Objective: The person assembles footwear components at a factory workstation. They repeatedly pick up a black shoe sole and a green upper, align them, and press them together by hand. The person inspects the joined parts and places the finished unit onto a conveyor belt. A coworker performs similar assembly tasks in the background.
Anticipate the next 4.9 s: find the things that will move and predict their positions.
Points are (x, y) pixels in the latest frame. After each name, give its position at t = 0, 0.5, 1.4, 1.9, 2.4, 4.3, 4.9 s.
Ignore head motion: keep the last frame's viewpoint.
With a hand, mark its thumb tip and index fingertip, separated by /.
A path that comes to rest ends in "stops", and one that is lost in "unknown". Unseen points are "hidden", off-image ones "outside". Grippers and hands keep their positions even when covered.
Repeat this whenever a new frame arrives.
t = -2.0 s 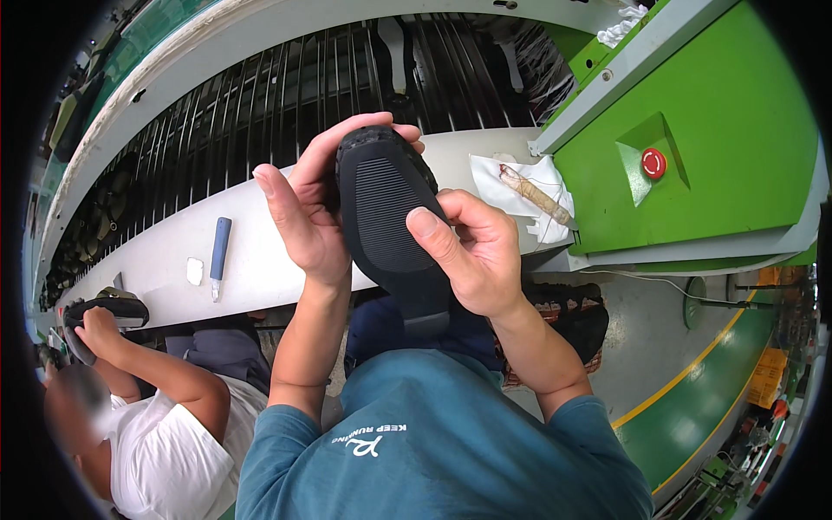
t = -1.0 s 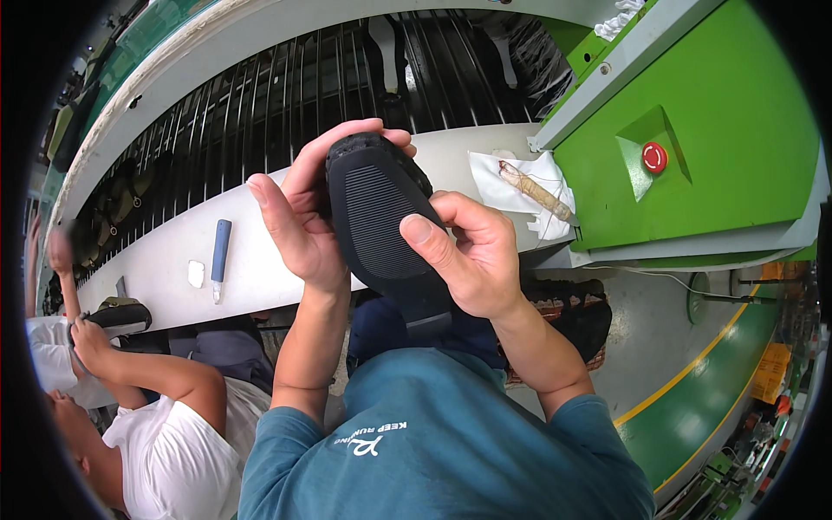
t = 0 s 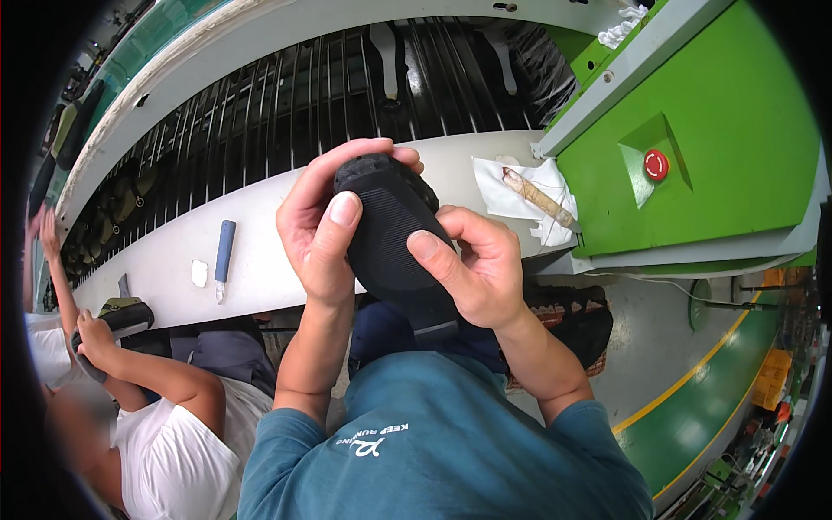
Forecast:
black shoe upper on green last: (385, 195) (388, 205) (385, 233) (373, 205) (378, 208) (352, 214) (339, 251)
black shoe sole: (397, 250) (404, 267) (398, 292) (415, 207) (419, 203) (364, 239) (348, 284)
left hand: (350, 203)/(377, 138) (367, 225)/(385, 166) (398, 246)/(392, 198) (309, 477)/(269, 426) (317, 159)/(362, 115) (313, 215)/(329, 163) (303, 267)/(306, 231)
right hand: (415, 240)/(417, 256) (421, 260)/(428, 268) (412, 283)/(425, 277) (397, 214)/(417, 206) (401, 179)/(425, 186) (362, 237)/(388, 220) (337, 275)/(368, 259)

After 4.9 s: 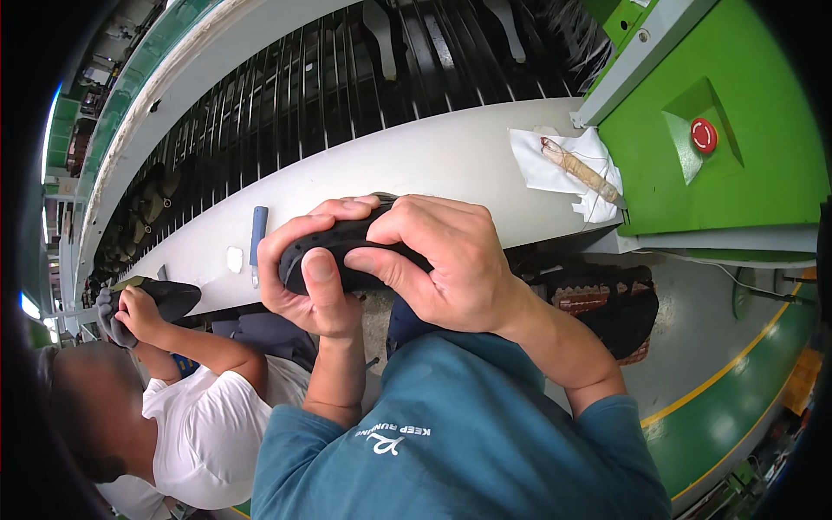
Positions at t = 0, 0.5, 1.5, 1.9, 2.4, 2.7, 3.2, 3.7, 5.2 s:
black shoe upper on green last: (354, 237) (357, 257) (354, 246) (371, 238) (403, 244) (433, 244) (423, 222) (431, 228) (392, 175)
black shoe sole: (364, 270) (370, 293) (369, 286) (383, 275) (425, 281) (446, 287) (450, 261) (455, 270) (467, 232)
left hand: (314, 256)/(320, 216) (312, 297)/(318, 252) (334, 266)/(312, 244) (363, 255)/(341, 230) (400, 268)/(413, 219) (393, 260)/(428, 216) (448, 261)/(444, 182) (422, 274)/(445, 193) (426, 162)/(372, 111)
right hand: (353, 262)/(385, 243) (357, 284)/(410, 262) (365, 273)/(419, 266) (387, 252)/(437, 255) (444, 240)/(472, 246) (459, 227)/(484, 239) (471, 211)/(490, 230) (478, 216)/(493, 231) (439, 232)/(476, 199)

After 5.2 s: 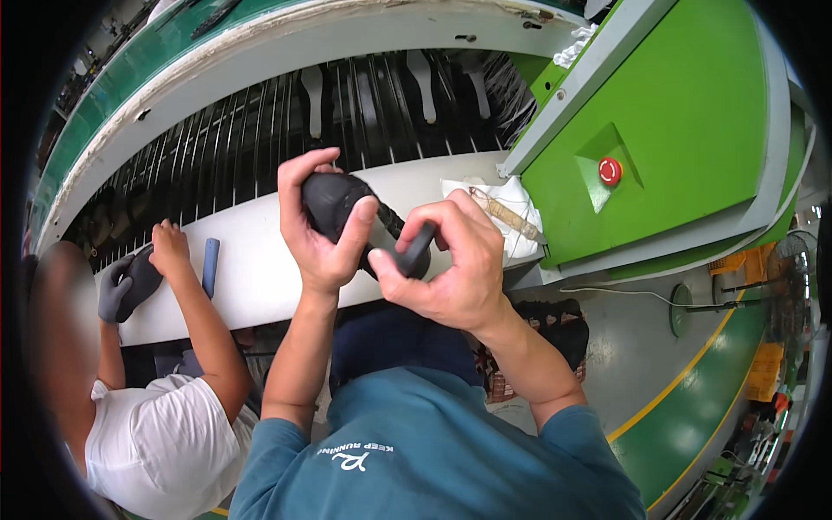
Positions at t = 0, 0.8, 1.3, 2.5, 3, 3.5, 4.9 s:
black shoe upper on green last: (345, 211) (353, 224) (356, 281) (376, 299) (394, 298) (396, 289) (388, 297)
black shoe sole: (406, 257) (383, 299) (371, 341) (398, 328) (405, 335) (406, 337) (398, 340)
left hand: (373, 200)/(332, 155) (348, 221)/(359, 198) (321, 240)/(361, 228) (361, 256)/(399, 244) (427, 320)/(425, 253) (434, 315)/(427, 263) (394, 321)/(405, 271)
right hand: (382, 259)/(413, 230) (380, 280)/(395, 267) (368, 348)/(384, 321) (401, 301)/(413, 291) (420, 300)/(431, 286) (419, 300)/(435, 283) (400, 313)/(418, 291)

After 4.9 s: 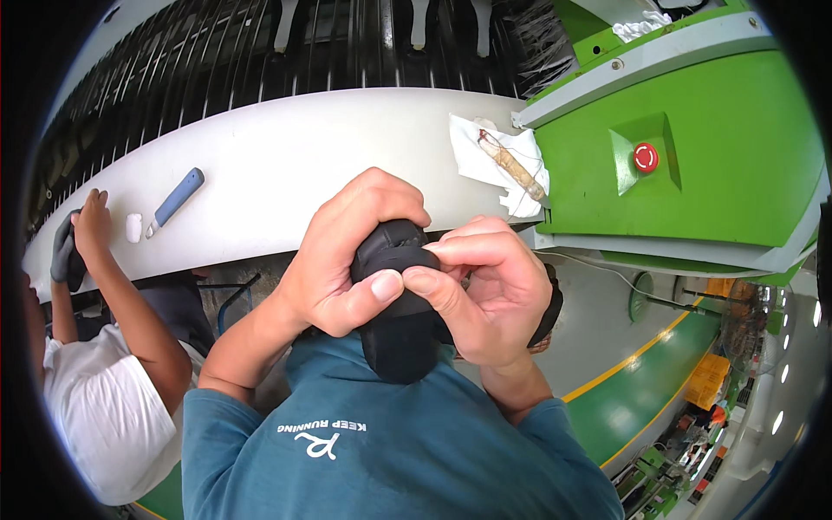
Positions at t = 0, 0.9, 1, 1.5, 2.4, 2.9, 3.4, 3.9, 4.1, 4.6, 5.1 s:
black shoe upper on green last: (393, 253) (325, 175) (310, 186) (294, 183) (301, 177) (313, 173) (315, 163) (314, 173) (316, 175) (354, 169) (361, 158)
black shoe sole: (400, 312) (354, 212) (331, 215) (307, 210) (303, 206) (309, 204) (315, 198) (315, 202) (313, 206) (342, 195) (368, 185)
left hand: (400, 288)/(415, 221) (300, 172)/(307, 122) (290, 187)/(294, 144) (290, 190)/(292, 154) (279, 187)/(295, 153) (280, 184)/(296, 147) (291, 194)/(268, 168) (291, 195)/(273, 185) (291, 194)/(275, 189) (305, 186)/(289, 152) (317, 185)/(288, 139)
right hand: (406, 276)/(433, 252) (314, 163)/(329, 140) (305, 177)/(318, 155) (301, 191)/(313, 175) (290, 189)/(307, 176) (292, 191)/(302, 180) (295, 190)/(306, 174) (295, 193)/(303, 177) (297, 193)/(305, 178) (318, 180)/(325, 146) (376, 196)/(380, 120)

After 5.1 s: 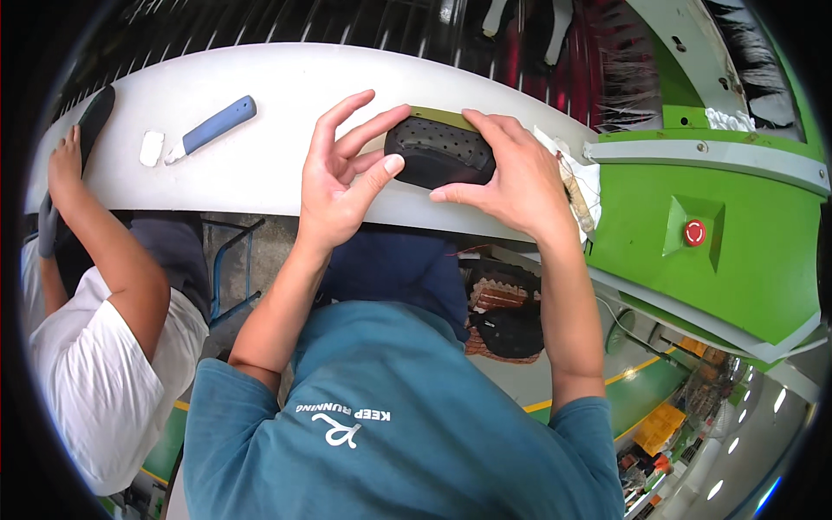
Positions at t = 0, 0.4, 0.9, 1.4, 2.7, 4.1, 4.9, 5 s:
black shoe upper on green last: (449, 146) (470, 152) (552, 203) (415, 154) (412, 187) (404, 201) stops
black shoe sole: (449, 175) (460, 215) (523, 272) (408, 201) (409, 225) (404, 236) stops
knife with tape-wrapped handle: (577, 199) (577, 199) (577, 199) (569, 183) hidden (425, 109) (433, 102) (433, 102)
left hand: (398, 161)/(371, 98) (475, 258)/(455, 84) (526, 298)/(584, 176) (305, 162)/(320, 54) (387, 192)/(371, 119) (380, 198)/(379, 141) stops
right hand: (446, 187)/(474, 111) (432, 219)/(487, 89) (516, 288)/(578, 100) (553, 179)/(574, 161) unknown

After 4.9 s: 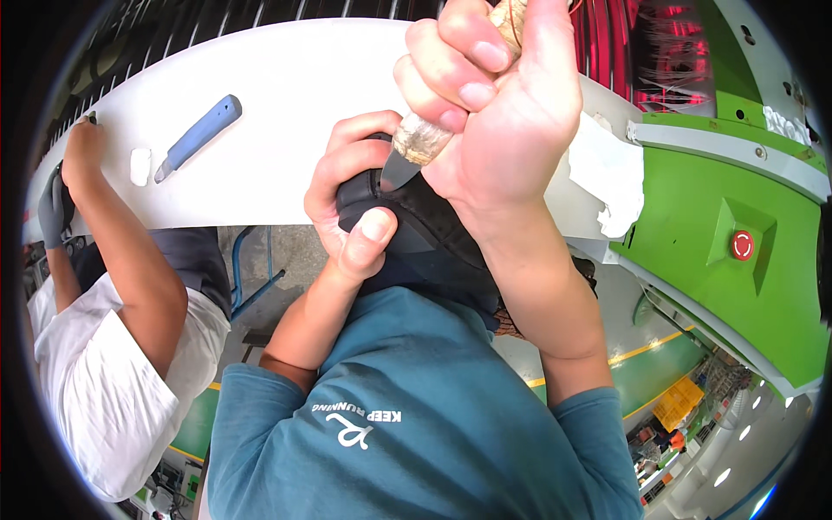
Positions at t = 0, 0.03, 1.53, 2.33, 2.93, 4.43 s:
black shoe upper on green last: (422, 211) (423, 211) (454, 174) (442, 172) (473, 146) (458, 172)
black shoe sole: (422, 256) (423, 256) (447, 215) (426, 213) (467, 178) (447, 206)
knife with tape-wrapped handle: (442, 107) (443, 106) (612, 183) stops
left hand: (388, 223)/(385, 143) (389, 224)/(385, 143) (343, 171)/(348, 120) (379, 166)/(360, 119) (438, 136)/(399, 87) (414, 185)/(393, 137)
right hand: outside outside (577, 155)/(616, 124) (416, 193)/(453, 154) (504, 213)/(547, 163) (463, 202)/(497, 176)

